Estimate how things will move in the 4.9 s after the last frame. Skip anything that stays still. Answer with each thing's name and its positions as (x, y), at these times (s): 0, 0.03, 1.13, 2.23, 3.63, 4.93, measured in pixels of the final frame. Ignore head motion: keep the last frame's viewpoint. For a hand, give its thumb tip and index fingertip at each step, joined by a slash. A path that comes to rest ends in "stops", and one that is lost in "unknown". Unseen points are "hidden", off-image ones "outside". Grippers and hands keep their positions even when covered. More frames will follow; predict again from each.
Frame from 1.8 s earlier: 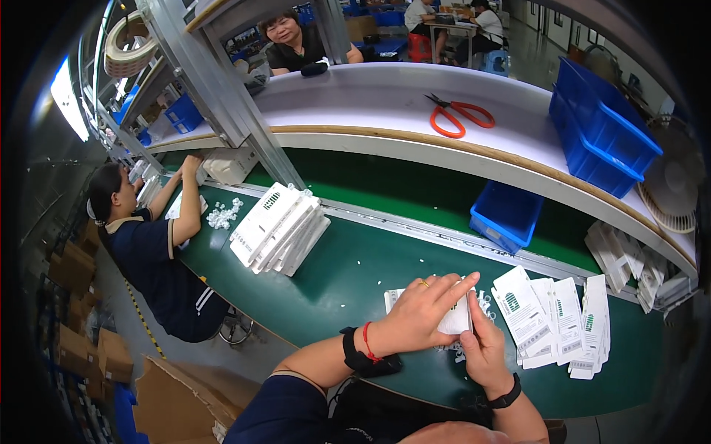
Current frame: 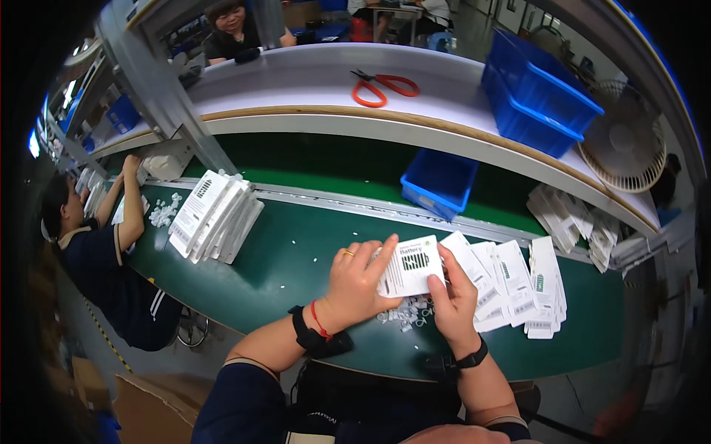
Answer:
white battery packaging box: (398, 270) (398, 269) (200, 203) stops
white battery packaging box: (473, 277) (473, 277) (459, 268) (463, 287) (444, 288) (417, 301)
left hand: (396, 294)/(394, 237) (396, 293)/(392, 237) (372, 258)/(375, 240) (391, 267)/(389, 262) (388, 267)/(392, 268) (413, 285)/(412, 276)
right hand: (430, 280)/(439, 247) (427, 280)/(437, 246) (448, 272)/(473, 241) (446, 288)/(479, 249) (461, 272)/(449, 265) (418, 284)/(421, 283)

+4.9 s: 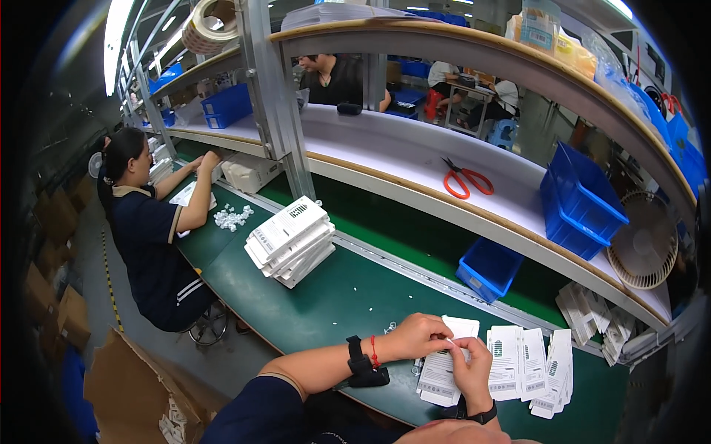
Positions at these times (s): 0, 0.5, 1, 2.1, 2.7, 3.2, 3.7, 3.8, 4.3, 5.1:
white battery packaging box: (448, 361) (446, 355) (439, 364) (440, 385) (444, 376) (444, 338) (439, 353) (438, 350) (446, 347) (453, 344)
small white plastic hang hook: (450, 341) (441, 329) (439, 330) (451, 350) (449, 328) hidden hidden hidden hidden hidden
left hand: (449, 346)/(450, 339) (441, 330)/(439, 330) (439, 330)/(436, 331) (451, 356)/(451, 344) (454, 353)/(464, 324) (441, 316)/(447, 295) (418, 347)/(471, 331) (420, 346)/(469, 326) (446, 341)/(464, 331) (451, 346)/(447, 354)
right hand: (453, 347)/(455, 346) (454, 343)/(472, 315) (442, 355)/(442, 337) (453, 351)/(461, 347) (474, 342)/(478, 344) (451, 353)/(446, 341) (444, 366)/(437, 354) (446, 363)/(437, 353) (451, 362)/(443, 362) (468, 357)/(460, 354)

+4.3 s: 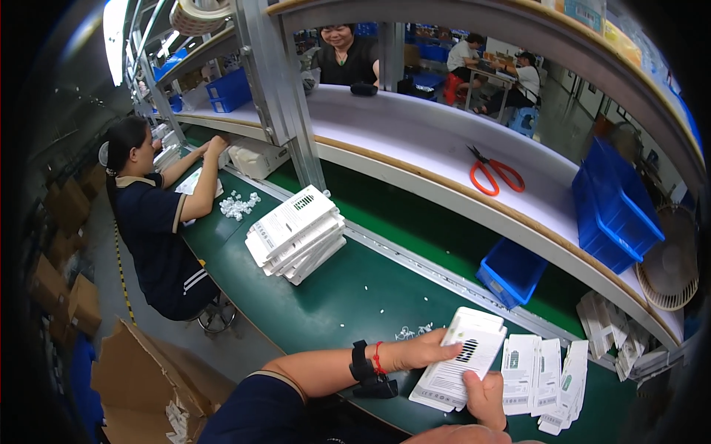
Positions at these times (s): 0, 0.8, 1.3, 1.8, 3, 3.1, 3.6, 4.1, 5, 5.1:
white battery packaging box: (460, 359) (467, 354) (468, 357) (469, 348) (438, 343) (435, 341) (461, 348) (466, 348) (380, 248) (307, 205)
left hand: (461, 354)/(481, 342) (466, 359)/(460, 364) (467, 355)/(462, 366) (458, 353)/(458, 323) (456, 365)/(477, 321) (454, 366)/(479, 325) (452, 371)/(482, 324) (449, 365)/(480, 319) (389, 279)/(365, 218) (330, 233)/(297, 189)
right hand: (464, 374)/(455, 373) (482, 369)/(473, 363) (470, 380)/(465, 375) (494, 360)/(485, 363) (466, 367)/(477, 336) (463, 368)/(472, 339) (489, 357)/(494, 354) (499, 357)/(501, 355) (489, 348)/(536, 323) (486, 349)/(533, 323)

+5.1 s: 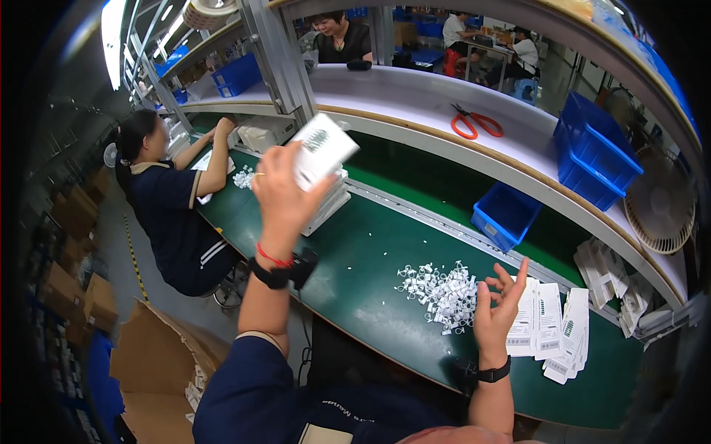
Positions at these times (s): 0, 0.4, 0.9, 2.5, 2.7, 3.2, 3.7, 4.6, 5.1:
white battery packaging box: (311, 159) (294, 169) stops
white battery packaging box: (521, 316) (521, 316) (516, 311) (512, 292) (497, 291) (468, 313) (459, 320) (460, 316) (451, 320)
small white plastic hang hook: hidden hidden hidden (394, 270) (390, 269) (481, 275) (471, 290) (465, 282) (462, 281)
left hand: (332, 182)/(302, 147) (320, 229)/(309, 210) (356, 298)/(346, 278) (393, 275)/(394, 268) (390, 269)/(393, 264) (474, 277)/(478, 273) (467, 291)/(477, 286) (462, 286)/(462, 283) (459, 283)/(459, 282)
right hand: (482, 285)/(524, 259) (485, 280)/(492, 270) (509, 277)/(533, 267) (532, 273)/(539, 266) (519, 273)/(531, 258) (484, 288)/(482, 284) (470, 297)/(471, 293) (473, 298)/(481, 276) (463, 302)/(463, 288)

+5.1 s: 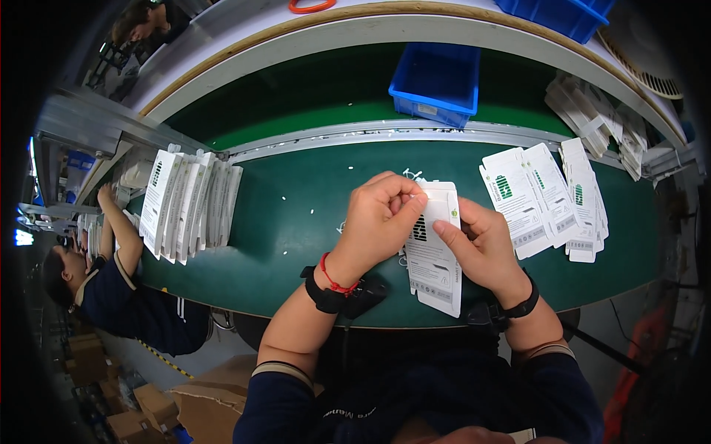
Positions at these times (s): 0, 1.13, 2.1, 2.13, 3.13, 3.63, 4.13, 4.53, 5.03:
white battery packaging box: (434, 249) (455, 285) (410, 216) (410, 218) (427, 218) (426, 222) (403, 201) (402, 197) (393, 207)
small white plastic hang hook: (423, 196) (452, 222) hidden hidden hidden hidden hidden hidden hidden
left hand: (421, 200)/(420, 199) (453, 231)/(450, 221) (399, 177)/(390, 139) (392, 176)/(401, 140) (421, 197)/(437, 197) (429, 203)/(440, 219) (435, 235)/(419, 148) (430, 225)/(411, 146) (426, 226)/(422, 154)
right hand: (438, 226)/(429, 206) (455, 218)/(463, 207) (447, 222)/(436, 219) (445, 224)/(433, 221) (451, 228)/(438, 229) (461, 217)/(447, 214) (444, 213)/(436, 204) (452, 209)/(430, 196) (446, 217)/(441, 174)

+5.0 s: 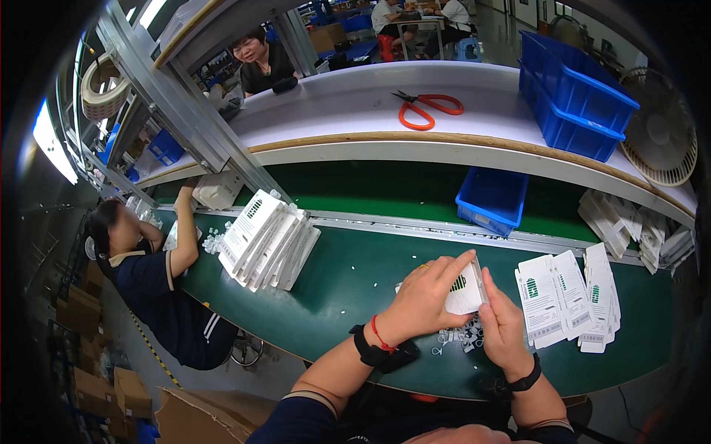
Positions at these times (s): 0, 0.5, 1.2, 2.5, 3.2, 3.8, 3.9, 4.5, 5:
white battery packaging box: (449, 291) (452, 296) (475, 288) (331, 268) stops
white battery packaging box: (539, 301) (539, 301) (539, 301) (536, 299) (536, 299) (529, 292) (505, 303) (472, 324) (468, 328)
small white plastic hang hook: hidden hidden hidden hidden hidden (453, 272) (462, 278) (471, 301) (469, 303)
left hand: (466, 312)/(474, 255) (469, 324)/(492, 274) (466, 311)/(477, 258) (392, 261)/(387, 236) (429, 289)/(424, 285) (445, 278)/(452, 271) (451, 283)/(458, 277) (471, 307)/(472, 301) (471, 308)/(468, 301)
right hand: (483, 306)/(485, 272) (486, 302)/(494, 288) (520, 289)/(519, 283) (522, 296)/(546, 265) (519, 304)/(546, 266) (540, 278)/(542, 258) (517, 286)/(512, 278) (473, 309)/(474, 304) (476, 308)/(473, 305)

